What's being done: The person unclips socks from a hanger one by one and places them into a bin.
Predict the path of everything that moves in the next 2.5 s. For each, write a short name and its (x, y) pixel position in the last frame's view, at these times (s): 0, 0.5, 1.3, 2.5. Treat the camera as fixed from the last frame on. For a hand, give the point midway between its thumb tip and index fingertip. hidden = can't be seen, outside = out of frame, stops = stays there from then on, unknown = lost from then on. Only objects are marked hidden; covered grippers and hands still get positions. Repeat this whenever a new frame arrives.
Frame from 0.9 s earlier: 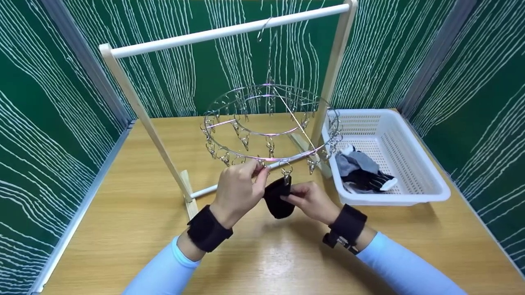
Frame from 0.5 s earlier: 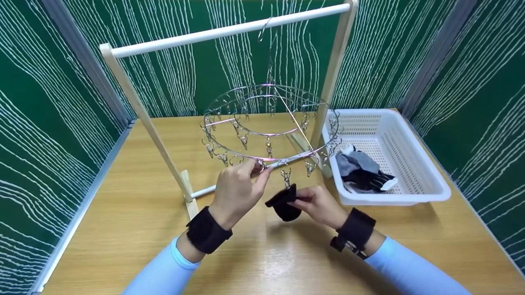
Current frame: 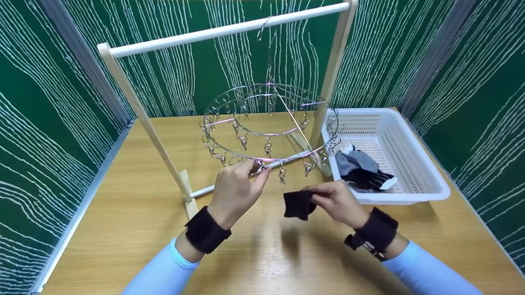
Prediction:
black sock: (299, 205) (330, 179) (368, 144) (353, 150)
right hand: (315, 193) (348, 169) (384, 134) (378, 158)

